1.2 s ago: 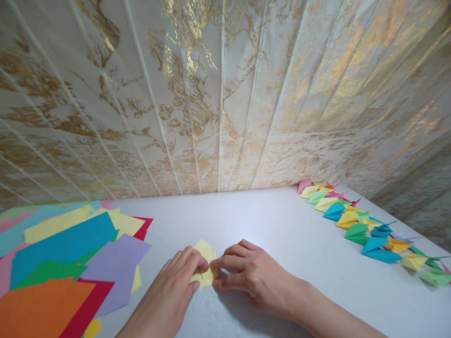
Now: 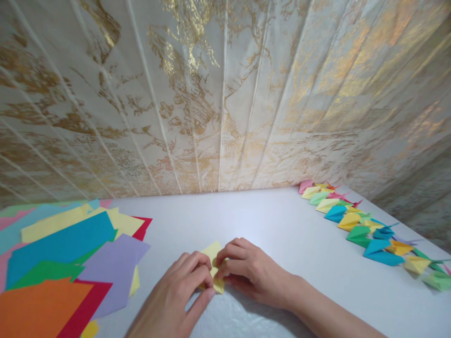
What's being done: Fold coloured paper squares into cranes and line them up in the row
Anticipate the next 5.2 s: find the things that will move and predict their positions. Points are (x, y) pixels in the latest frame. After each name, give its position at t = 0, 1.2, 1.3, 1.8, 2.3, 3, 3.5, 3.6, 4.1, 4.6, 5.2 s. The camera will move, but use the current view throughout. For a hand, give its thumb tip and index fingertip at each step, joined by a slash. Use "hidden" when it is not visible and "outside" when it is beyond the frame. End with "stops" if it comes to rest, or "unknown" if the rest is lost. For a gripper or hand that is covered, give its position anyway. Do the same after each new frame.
pale yellow folded origami paper: (213, 266) (217, 267) (217, 268) (213, 264) (215, 266) (214, 265) (208, 258) (208, 257) (238, 281) (233, 276) (231, 282)
left hand: (212, 283)/(212, 300) (206, 268)/(209, 282) (206, 268)/(209, 282) (206, 270)/(208, 282) (204, 277)/(209, 287) (198, 284)/(210, 292) (208, 287)/(216, 287) (205, 284)/(213, 288) (219, 278)/(215, 295) (216, 267)/(213, 280) (208, 274)/(216, 284)
right hand: (224, 278)/(217, 285) (232, 272)/(222, 284) (232, 274)/(221, 285) (221, 281)/(217, 276) (228, 274)/(217, 284) (230, 275)/(219, 282) (221, 290)/(216, 279) (220, 290)/(214, 278) (235, 272)/(237, 272) (225, 273)/(229, 265) (227, 276)/(227, 276)

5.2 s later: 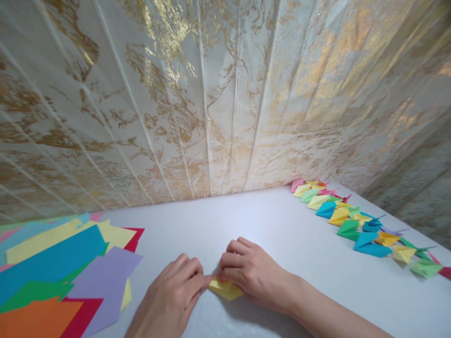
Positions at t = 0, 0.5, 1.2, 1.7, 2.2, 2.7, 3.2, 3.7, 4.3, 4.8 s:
pale yellow folded origami paper: (225, 287) (225, 291) (217, 255) (213, 272) (218, 273) (216, 274) (218, 283) (220, 289) (221, 268) (217, 262)
right hand: (221, 281)/(221, 282) (234, 297)/(221, 288) (226, 264)/(223, 264) (216, 265)/(213, 269) (213, 268)/(210, 274) (218, 267)/(208, 268) (215, 271)/(210, 273) (219, 271)/(214, 281) (213, 276)/(208, 271) (221, 265)/(214, 268)

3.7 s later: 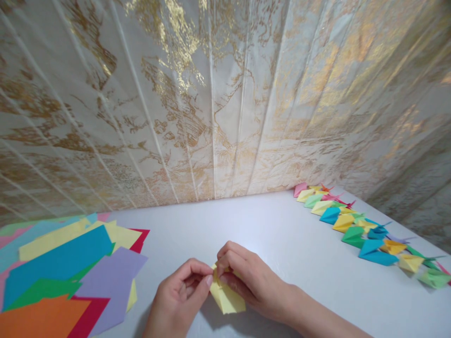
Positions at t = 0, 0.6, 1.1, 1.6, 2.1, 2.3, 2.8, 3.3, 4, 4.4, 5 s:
pale yellow folded origami paper: (225, 292) (225, 271) (222, 265) (221, 254) (219, 257) (217, 256) (220, 266) (215, 269) (215, 276) (220, 272) (228, 275)
right hand: (224, 274)/(219, 284) (218, 278)/(213, 274) (225, 268)/(219, 270) (222, 268)/(220, 274) (221, 272)/(219, 280) (218, 273)/(212, 278) (219, 274)/(208, 277) (219, 277)/(206, 276) (221, 270)/(209, 271) (221, 269)/(219, 273) (219, 274)/(220, 281)

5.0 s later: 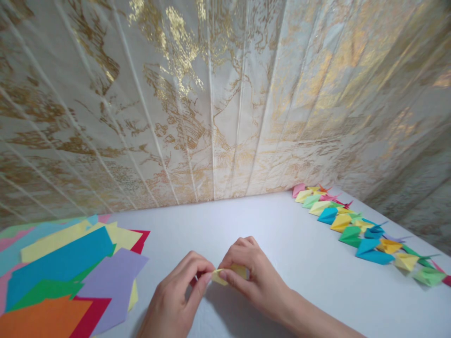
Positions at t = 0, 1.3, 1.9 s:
pale yellow folded origami paper: (227, 274) (231, 290) (224, 291)
left hand: (210, 272)/(214, 282) (204, 286)/(211, 293) (208, 286)/(211, 299)
right hand: (219, 273)/(220, 281) (245, 272)/(231, 272) (228, 295)/(226, 300)

